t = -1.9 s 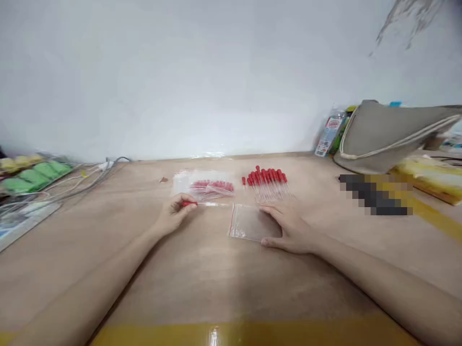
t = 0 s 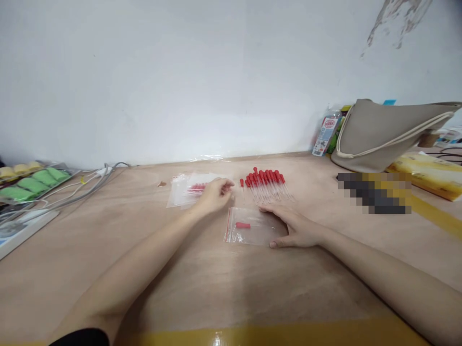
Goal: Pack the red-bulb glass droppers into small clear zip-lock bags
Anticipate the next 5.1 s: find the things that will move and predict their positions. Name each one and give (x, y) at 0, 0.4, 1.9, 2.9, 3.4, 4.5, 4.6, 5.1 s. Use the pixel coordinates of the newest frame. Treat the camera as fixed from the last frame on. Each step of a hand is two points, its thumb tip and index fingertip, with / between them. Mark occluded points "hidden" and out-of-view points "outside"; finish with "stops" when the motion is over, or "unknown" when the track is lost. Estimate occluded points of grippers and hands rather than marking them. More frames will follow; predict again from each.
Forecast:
red-bulb glass dropper: (243, 190) (242, 184) (245, 224) (254, 223) (255, 232) stops
red-bulb glass dropper: hidden hidden hidden hidden hidden (253, 178) (257, 178) (207, 207)
left hand: (227, 194)/(234, 188) (247, 178)/(244, 171) (229, 222)/(231, 212) (243, 233)/(244, 209) (239, 234)/(245, 211) (259, 160)/(256, 160) (256, 157)/(254, 161) (193, 194)/(190, 197)
right hand: (273, 247)/(259, 208) (272, 248)/(258, 210) (272, 248)/(260, 209) (272, 247)/(259, 208) (278, 255)/(259, 209) (277, 256)/(256, 218) stops

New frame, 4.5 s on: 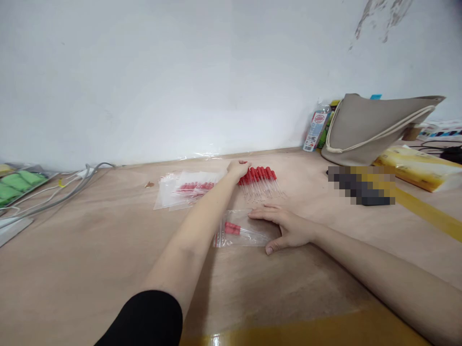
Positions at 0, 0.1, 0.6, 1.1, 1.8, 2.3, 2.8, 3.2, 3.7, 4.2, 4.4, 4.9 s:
red-bulb glass dropper: (245, 176) (248, 176) (195, 209) (215, 219) (213, 223) (234, 225) (232, 227) (228, 228) (242, 230) stops
left hand: (250, 158)/(248, 157) (247, 154)/(245, 159) (180, 196)/(178, 199) (199, 211)/(196, 209) (200, 220)/(195, 215) (220, 227)/(216, 220) (219, 230)/(213, 227) (212, 229)/(219, 225) (230, 231)/(228, 224) (223, 219)/(229, 235) (227, 225)/(214, 233) (233, 188)/(232, 188)
right hand: (269, 255)/(248, 217) (269, 256)/(248, 217) (269, 255)/(249, 217) (268, 255)/(249, 217) (268, 256)/(248, 217) (268, 255)/(248, 216) (266, 253)/(247, 218) (266, 253)/(248, 223) (266, 254)/(247, 220) (270, 248)/(252, 213) (266, 245)/(251, 215) (264, 243)/(250, 218)

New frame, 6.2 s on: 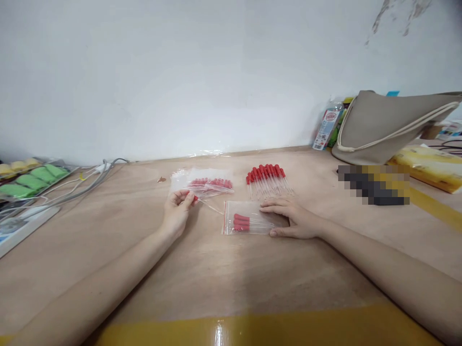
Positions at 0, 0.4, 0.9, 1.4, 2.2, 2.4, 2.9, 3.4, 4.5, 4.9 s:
red-bulb glass dropper: (207, 204) (231, 211) (240, 213) (249, 214) stops
red-bulb glass dropper: hidden hidden hidden hidden hidden hidden (250, 187) (250, 186) (225, 207) (236, 210)
left hand: (196, 192)/(189, 193) (219, 206)/(211, 204) (233, 215)/(225, 208) (237, 209)/(231, 209) (230, 223)/(232, 224) (229, 223)/(230, 222) (249, 187)/(245, 181) (253, 186)/(248, 175) (221, 202)/(213, 200) (228, 214)/(223, 207)
right hand: (272, 237)/(260, 212) (272, 238)/(260, 212) (272, 238)/(260, 212) (272, 237)/(259, 211) (271, 230)/(261, 210) stops

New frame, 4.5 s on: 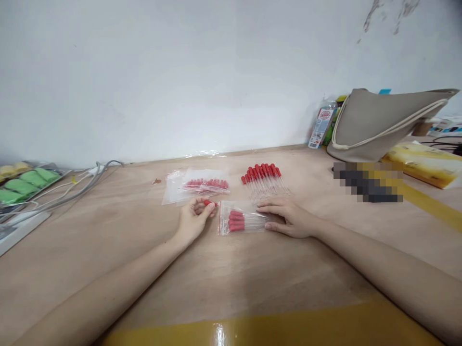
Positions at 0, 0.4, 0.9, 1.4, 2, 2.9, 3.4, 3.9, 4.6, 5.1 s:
clear zip-lock bag: (248, 217) (247, 218) (248, 218) (248, 216) (252, 216) (244, 218) (244, 216) (216, 214) (220, 179) (224, 181)
red-bulb glass dropper: (249, 227) (249, 227) (249, 227) (249, 227) (249, 227) (249, 227) (249, 227) (224, 219) hidden hidden
red-bulb glass dropper: (249, 222) (249, 222) (249, 222) (249, 222) (249, 222) (249, 222) (249, 222) (221, 215) hidden hidden
red-bulb glass dropper: (249, 218) (249, 218) (249, 218) (249, 218) (249, 218) (249, 218) (249, 218) (218, 212) hidden hidden
red-bulb glass dropper: (248, 214) (248, 214) (248, 214) (248, 214) (248, 214) (248, 214) (248, 214) (216, 209) hidden hidden
red-bulb glass dropper: (221, 208) (232, 211) (233, 208) (242, 209) (249, 207) (244, 211) (244, 211) (216, 206) hidden hidden
left hand: (216, 203)/(209, 201) (224, 215)/(219, 207) (224, 209)/(219, 205) (228, 210)/(221, 210) (231, 222)/(235, 209) (221, 219)/(211, 208) (237, 208)/(230, 201) (209, 215)/(209, 197) (216, 176)/(214, 171) (173, 194)/(167, 194)

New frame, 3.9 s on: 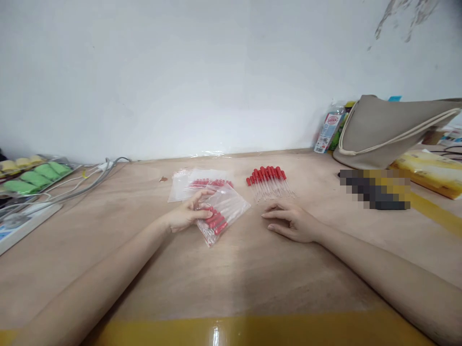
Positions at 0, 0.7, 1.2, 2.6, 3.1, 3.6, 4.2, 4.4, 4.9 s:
clear zip-lock bag: (222, 213) (226, 179) (230, 181) stops
clear zip-lock bag: hidden hidden (188, 188) (236, 219) (236, 221) (237, 221) (235, 220) (238, 221) (244, 218)
left hand: (214, 214)/(214, 196) (222, 176)/(220, 171) (178, 192)/(172, 192) (235, 249)/(245, 229) (244, 254)/(253, 228) (244, 252)/(253, 230) (243, 243)/(248, 222) (231, 229)/(240, 217) (235, 228)/(242, 218)
right hand: (272, 228)/(261, 218) (271, 228)/(263, 218) (271, 227)/(262, 218) (267, 225)/(258, 224) (268, 225)/(256, 219) (268, 221)/(260, 220) (265, 246)/(247, 228) (268, 249)/(252, 232) (272, 180)/(270, 183)

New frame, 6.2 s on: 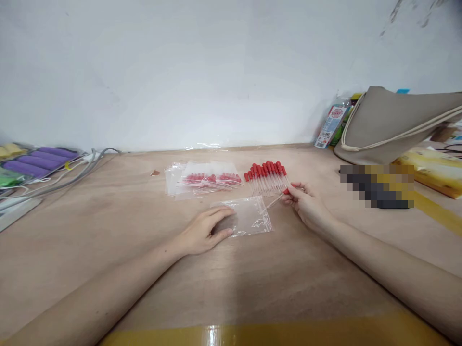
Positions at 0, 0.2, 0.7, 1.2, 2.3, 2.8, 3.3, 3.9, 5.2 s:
clear zip-lock bag: (243, 217) (247, 217) (249, 219) (252, 221) (252, 220) (252, 219) (250, 219) (253, 221) (254, 218)
red-bulb glass dropper: (275, 200) (261, 208) (247, 221) stops
red-bulb glass dropper: hidden hidden hidden (268, 177) (273, 204) (260, 210) (249, 222) stops
red-bulb glass dropper: hidden hidden hidden hidden hidden hidden hidden (259, 178) (254, 216)
left hand: (231, 231)/(238, 213) (234, 232)/(239, 211) (237, 234)/(244, 217) (235, 230)/(244, 220) (234, 230)/(243, 212) (235, 231)/(244, 212) (235, 232)/(245, 216) (235, 231)/(246, 219) (236, 232)/(246, 211)
right hand: (287, 184)/(293, 185) (277, 198)/(281, 196) (266, 220)/(264, 223) (262, 168)/(263, 166) (289, 186)/(290, 194) (275, 206)/(274, 203) (271, 213)/(263, 199) (247, 167)/(249, 169) (271, 211)/(272, 213)

